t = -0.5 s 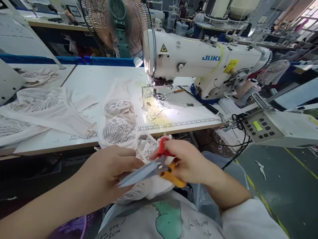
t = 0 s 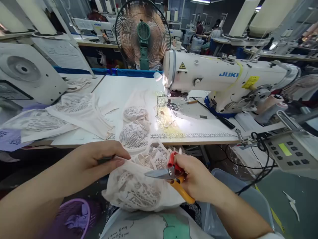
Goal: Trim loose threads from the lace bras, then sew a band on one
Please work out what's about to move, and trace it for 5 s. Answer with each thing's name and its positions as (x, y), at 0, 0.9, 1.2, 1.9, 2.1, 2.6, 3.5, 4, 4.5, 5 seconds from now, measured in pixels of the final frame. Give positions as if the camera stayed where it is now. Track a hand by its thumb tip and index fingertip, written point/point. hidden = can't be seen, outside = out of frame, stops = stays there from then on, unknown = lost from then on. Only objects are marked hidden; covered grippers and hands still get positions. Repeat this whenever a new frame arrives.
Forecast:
scissors with red and yellow handles: (171, 173) (179, 136) (178, 133) (171, 154) (170, 154) (171, 154) (169, 179) outside (200, 163) (175, 147)
pale pink lace bra: (139, 187) (157, 184) (156, 183) (150, 179) (148, 180) (147, 180) (138, 187) (123, 208) (154, 182) (154, 182)
left hand: (126, 159)/(129, 159) (160, 149)/(162, 135) (163, 149)/(159, 158) (158, 147)/(150, 154) (157, 148)/(152, 152) (157, 148)/(154, 150) (142, 148)/(140, 153) unknown
right hand: (173, 180)/(176, 180) (161, 150)/(169, 145) (158, 147)/(168, 143) (173, 175)/(178, 165) (170, 173)/(180, 164) (166, 168)/(180, 167) (172, 188)/(170, 182) outside (202, 172)/(209, 174) (170, 155)/(179, 153)

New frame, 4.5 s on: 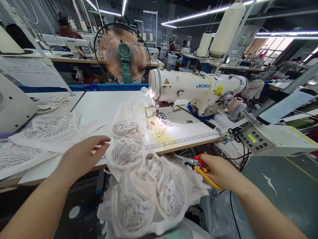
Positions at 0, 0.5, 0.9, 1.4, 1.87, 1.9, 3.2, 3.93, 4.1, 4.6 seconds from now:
scissors with red and yellow handles: (196, 163) (172, 153) (155, 132) (153, 138) (155, 132) (156, 130) (167, 150) (172, 137) stops
pale pink lace bra: (126, 139) (128, 142) (126, 134) (124, 154) (118, 147) (119, 145) (139, 179) (173, 168) stops
right hand: (200, 172)/(205, 172) (169, 162)/(177, 159) (148, 144)/(157, 139) (156, 152)/(155, 145) (153, 147)/(159, 140) (154, 145)/(159, 139) (174, 156)/(178, 153) (181, 149)/(187, 144) (182, 147)/(186, 143) (180, 145)/(188, 142)

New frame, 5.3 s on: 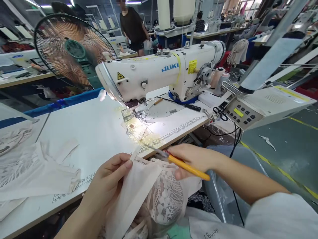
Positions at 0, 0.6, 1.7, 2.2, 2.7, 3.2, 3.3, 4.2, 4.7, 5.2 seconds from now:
scissors with red and yellow handles: (168, 156) (157, 167) (146, 138) (147, 140) (157, 145) (177, 151) (181, 153) (174, 158) (170, 160) (182, 161)
pale pink lace bra: (132, 196) (126, 207) (137, 195) (127, 194) (126, 195) (126, 201) (129, 198) (135, 200) (139, 207) (142, 212)
left hand: (136, 161)/(132, 162) (138, 162)/(136, 171) (136, 162)/(131, 159) (124, 155)/(117, 157) unknown
right hand: (171, 181)/(177, 164) (159, 194)/(171, 177) (138, 163)/(146, 153) (143, 174)/(150, 156) (148, 171)/(155, 164) (159, 179)/(165, 164) (159, 181)/(166, 164) (161, 180)/(168, 173) (158, 188)/(166, 170) (164, 180)/(175, 171)

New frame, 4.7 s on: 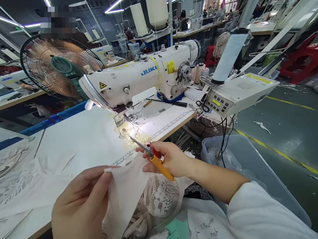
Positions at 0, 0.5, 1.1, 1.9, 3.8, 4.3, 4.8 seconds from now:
scissors with red and yellow handles: (150, 153) (161, 152) (169, 148) (158, 139) (125, 181) (139, 186) (143, 189)
pale pink lace bra: (124, 196) (126, 199) (147, 175) (138, 156) (108, 212) (96, 231) (104, 229)
left hand: (108, 173)/(102, 172) (113, 175)/(105, 173) (136, 162)/(133, 161) (131, 144)/(129, 146) unknown
right hand: (138, 177)/(149, 162) (144, 171)/(157, 163) (160, 165)/(163, 157) (153, 145)/(157, 144) (120, 192)/(124, 188) (133, 199)/(136, 194) (137, 199)/(141, 196)

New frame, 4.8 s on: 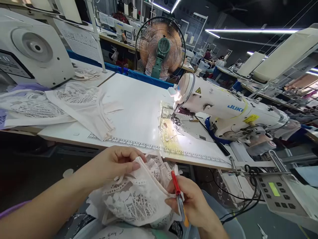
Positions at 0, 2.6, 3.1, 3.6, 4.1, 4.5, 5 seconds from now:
scissors with red and yellow handles: (179, 198) (179, 179) (175, 178) (175, 176) (175, 186) (177, 186) (180, 178)
pale pink lace bra: (137, 198) (157, 182) (156, 185) (165, 191) (165, 186) (166, 186) (169, 193)
right hand: (167, 200)/(173, 201) (176, 192)/(187, 187) (176, 192)/(183, 187) (176, 192)/(180, 184) (181, 191)/(185, 191) (175, 193)/(183, 190) (174, 193)/(184, 185)

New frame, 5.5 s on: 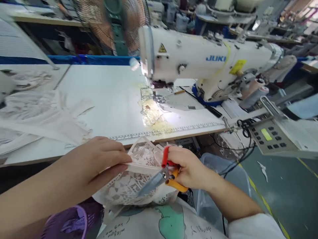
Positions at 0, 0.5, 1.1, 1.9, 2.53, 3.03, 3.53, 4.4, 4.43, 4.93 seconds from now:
scissors with red and yellow handles: (164, 175) (161, 149) (144, 163) (146, 162) (143, 175) (143, 179) (147, 159) (164, 211) (161, 213) hidden
pale pink lace bra: (134, 181) (117, 135) (129, 144) (125, 143) (120, 153) (121, 153) (120, 147) (123, 216) (124, 220) (144, 202)
left hand: (127, 163)/(133, 168) (72, 136)/(88, 139) (113, 165)/(109, 158) (105, 164)/(108, 161) (95, 174)/(101, 174) (94, 179)/(96, 180) unknown
right hand: (168, 170)/(172, 174) (169, 133)/(164, 142) (146, 152)/(152, 156) (149, 148)/(152, 154) (147, 158)/(149, 162) (147, 161)/(151, 166) (146, 150)/(151, 154) (155, 213)/(160, 210) (155, 213)/(160, 210) (164, 198)/(171, 199)

